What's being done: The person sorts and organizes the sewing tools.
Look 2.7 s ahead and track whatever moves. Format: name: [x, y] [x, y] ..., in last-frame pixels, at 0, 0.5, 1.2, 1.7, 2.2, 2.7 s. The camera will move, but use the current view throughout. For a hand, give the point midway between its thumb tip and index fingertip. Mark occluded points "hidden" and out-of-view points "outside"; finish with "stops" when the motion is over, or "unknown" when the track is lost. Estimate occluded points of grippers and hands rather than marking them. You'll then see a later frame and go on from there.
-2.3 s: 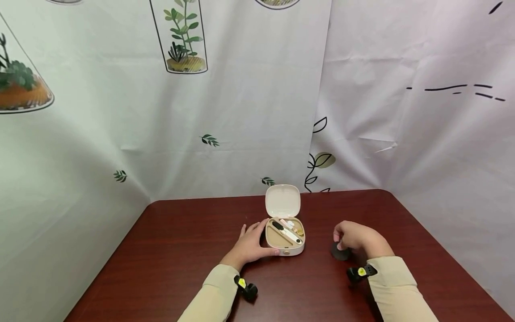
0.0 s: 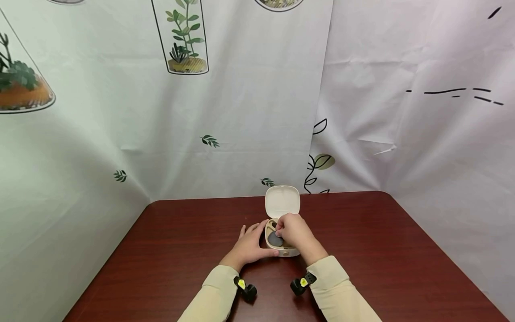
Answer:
right hand: [273, 237] [273, 236] [300, 188] [291, 193] [287, 194] [285, 207]

